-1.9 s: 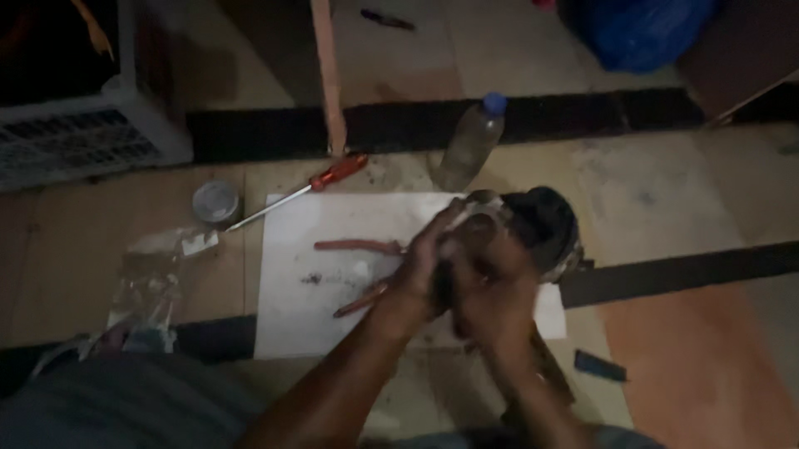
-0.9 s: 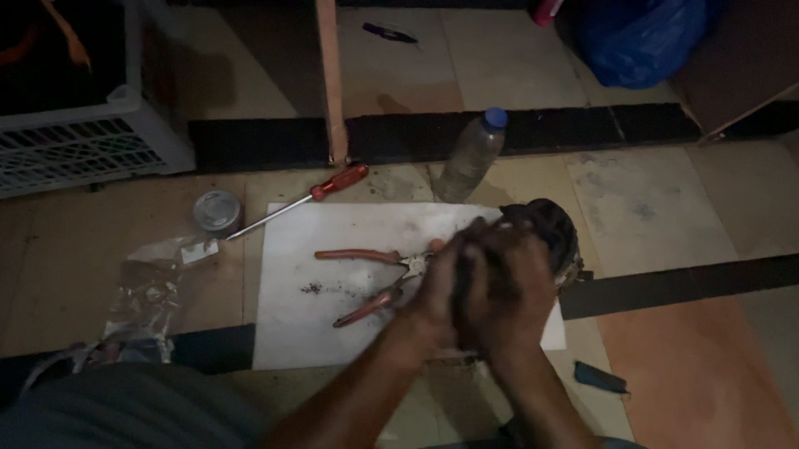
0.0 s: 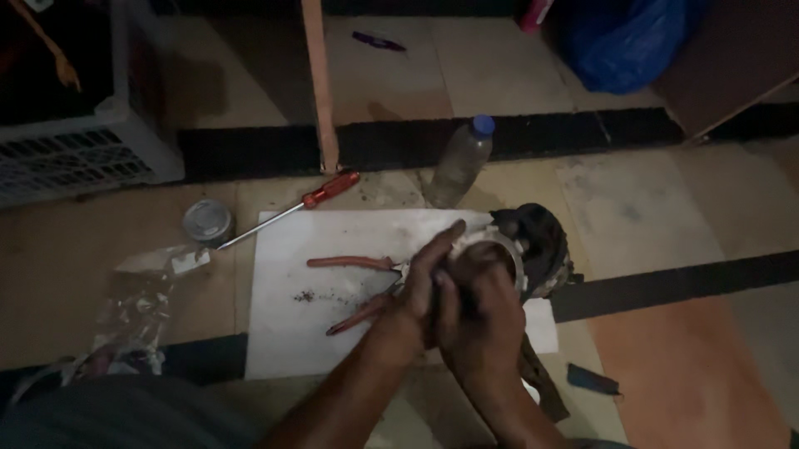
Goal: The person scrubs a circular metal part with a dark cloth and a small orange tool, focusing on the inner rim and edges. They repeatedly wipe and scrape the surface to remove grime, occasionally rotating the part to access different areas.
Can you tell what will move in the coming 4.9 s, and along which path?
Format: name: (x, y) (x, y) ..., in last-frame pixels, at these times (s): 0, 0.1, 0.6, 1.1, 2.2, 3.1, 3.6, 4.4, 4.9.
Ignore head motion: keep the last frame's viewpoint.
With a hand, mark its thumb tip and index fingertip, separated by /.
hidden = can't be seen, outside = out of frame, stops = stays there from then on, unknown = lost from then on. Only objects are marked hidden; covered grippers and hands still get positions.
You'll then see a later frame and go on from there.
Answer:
left hand: (457, 228)/(499, 250) (457, 241)/(507, 260) (462, 235)/(511, 239) (474, 241)/(509, 240) (425, 208)/(492, 205) (443, 211)/(501, 228) (445, 213)/(501, 237) (450, 224)/(493, 240) (449, 225)/(494, 234)
right hand: (451, 262)/(461, 252) (462, 244)/(473, 242) (468, 251)/(479, 249) (481, 245)/(490, 236) (470, 255)/(470, 232) (461, 248)/(464, 229) (460, 247)/(459, 231) (475, 237)/(476, 232) (480, 248)/(484, 238)

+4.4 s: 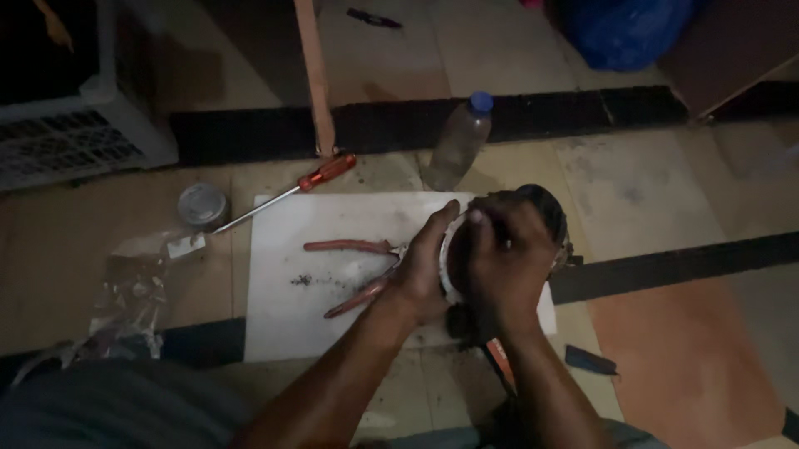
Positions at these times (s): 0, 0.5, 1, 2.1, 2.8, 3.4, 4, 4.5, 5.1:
left hand: (446, 210)/(491, 226) (445, 210)/(492, 219) (445, 207)/(495, 216) (447, 200)/(499, 216) (441, 209)/(491, 219) (447, 209)/(498, 214) (444, 203)/(490, 217) (443, 198)/(490, 211) (428, 187)/(511, 210)
right hand: (472, 223)/(473, 217) (477, 233)/(481, 223) (469, 239)/(472, 225) (470, 217)/(473, 210) (471, 230)/(474, 224) (461, 250)/(458, 233) (466, 214)/(468, 209) (469, 223)/(470, 217) (518, 220)/(520, 213)

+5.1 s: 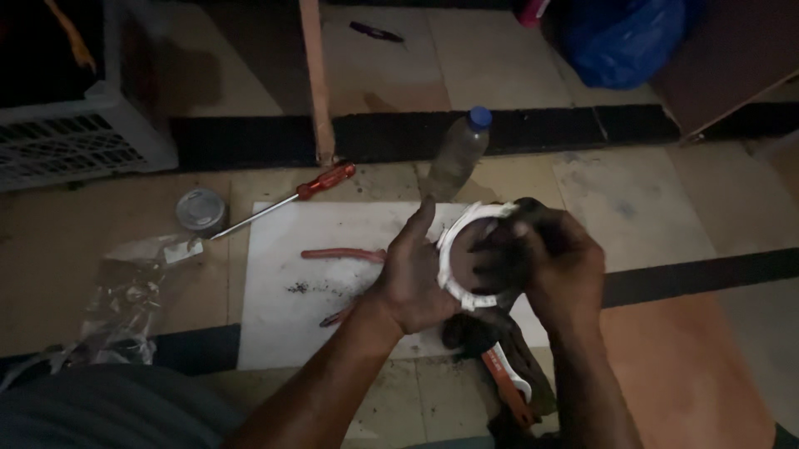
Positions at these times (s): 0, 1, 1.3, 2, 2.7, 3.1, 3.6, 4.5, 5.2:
toothed metal ring: (482, 256) (475, 257) (476, 260) (483, 259) (478, 265) (477, 258) (472, 267) (464, 257) (470, 265)
left hand: (428, 197)/(509, 221) (438, 220)/(488, 224) (440, 217)/(487, 224) (444, 223)/(479, 228) (445, 223)/(484, 226) (439, 227)/(474, 231) (435, 222)/(476, 228) (429, 204)/(494, 230) (422, 215)/(470, 223)
right hand: (516, 230)/(517, 223) (469, 239)/(470, 225) (473, 242)/(477, 230) (471, 242)/(473, 231) (470, 232)/(472, 226) (471, 234)/(473, 227) (470, 229)/(475, 217) (457, 237)/(459, 228) (469, 237)/(472, 226)

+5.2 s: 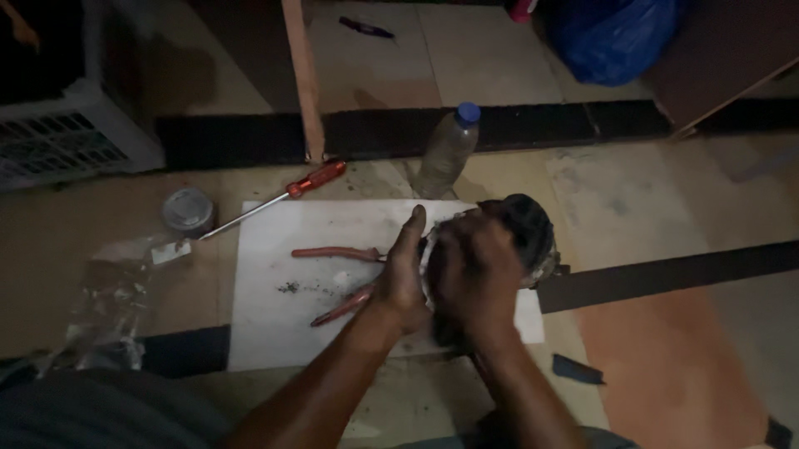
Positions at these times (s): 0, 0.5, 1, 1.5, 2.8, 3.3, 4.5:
toothed metal ring: (462, 262) (462, 263) (453, 263) (443, 251) (406, 211) (457, 244) (458, 241)
dark sandpaper strip: hidden hidden hidden (517, 214) (412, 264) (411, 244) (412, 241)
left hand: (414, 212)/(462, 220) (416, 213)/(467, 218) (411, 208)/(465, 216) (392, 195)/(469, 203) (324, 168)/(411, 161) (389, 183)/(460, 208) (367, 184)/(436, 202)
right hand: (460, 234)/(464, 223) (459, 229)/(459, 221) (448, 236)/(447, 228) (526, 215)/(530, 209) (408, 278)/(406, 258) (413, 257)/(416, 243) (406, 262)/(409, 250)

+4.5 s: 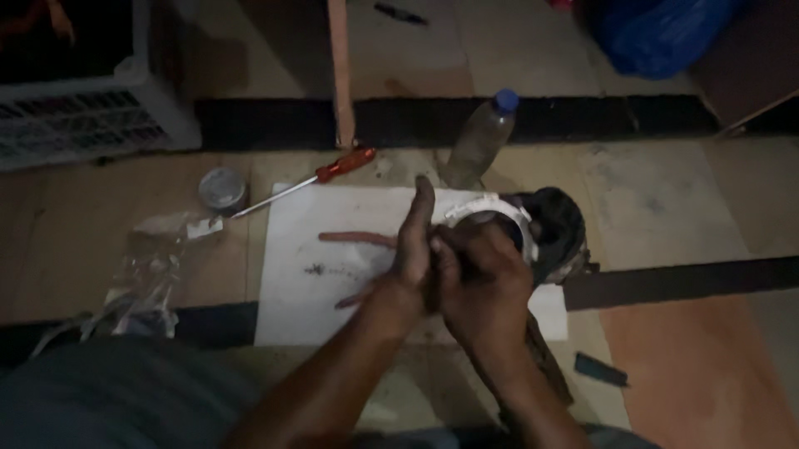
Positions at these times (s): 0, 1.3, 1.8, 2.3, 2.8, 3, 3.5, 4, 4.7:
toothed metal ring: (487, 237) (471, 226) (441, 202) (434, 204) (426, 201) stops
dark sandpaper strip: (442, 234) hidden (492, 232) (487, 230) (481, 235) (480, 231) (478, 237) (529, 218) (484, 227)
left hand: (398, 176)/(465, 197) (391, 167)/(464, 183) (384, 180)/(440, 140) (382, 180)/(437, 145) (376, 179)/(429, 140) (373, 179)/(424, 139) (380, 183)/(434, 144) (354, 173)/(415, 140) (379, 188)/(421, 138)
right hand: (435, 256)/(439, 244) (442, 263)/(443, 248) (470, 251)/(471, 241) (455, 243)/(458, 233) (448, 240)/(453, 235) (450, 247)/(454, 240) (449, 244)/(455, 238) (536, 219)/(541, 212) (448, 241)/(452, 244)

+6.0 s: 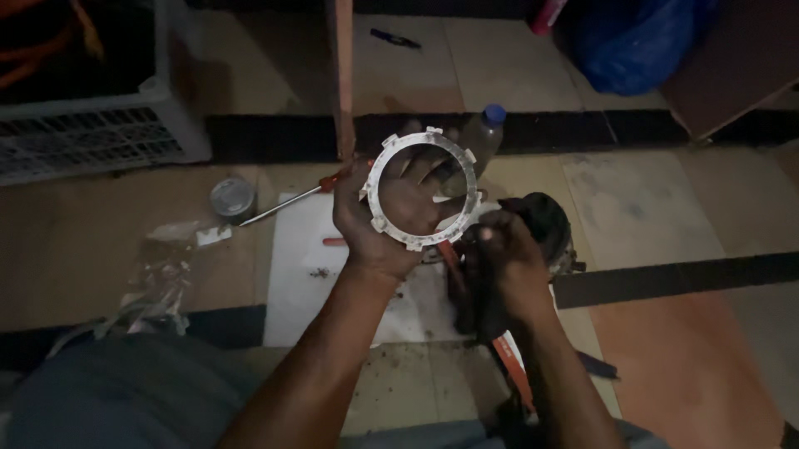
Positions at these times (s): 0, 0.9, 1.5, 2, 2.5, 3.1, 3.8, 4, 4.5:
toothed metal ring: (422, 188) (380, 257) (387, 282) (384, 269) (384, 263) stops
orange hacksaw blade: (491, 327) (476, 293) (501, 308) (527, 323) (496, 329) (490, 326) (498, 335) (496, 326) (495, 320)
dark sandpaper strip: (481, 232) (426, 309) stops
left hand: (358, 165)/(409, 143) (353, 232)/(357, 237) (403, 295)/(385, 240) (401, 309)/(400, 233) (393, 297)/(402, 230) stops
right hand: (486, 235)/(481, 231) (457, 288)/(453, 258) (456, 268)/(454, 261) (435, 294)/(414, 267) (417, 276)/(415, 265) (415, 269)/(417, 258) stops

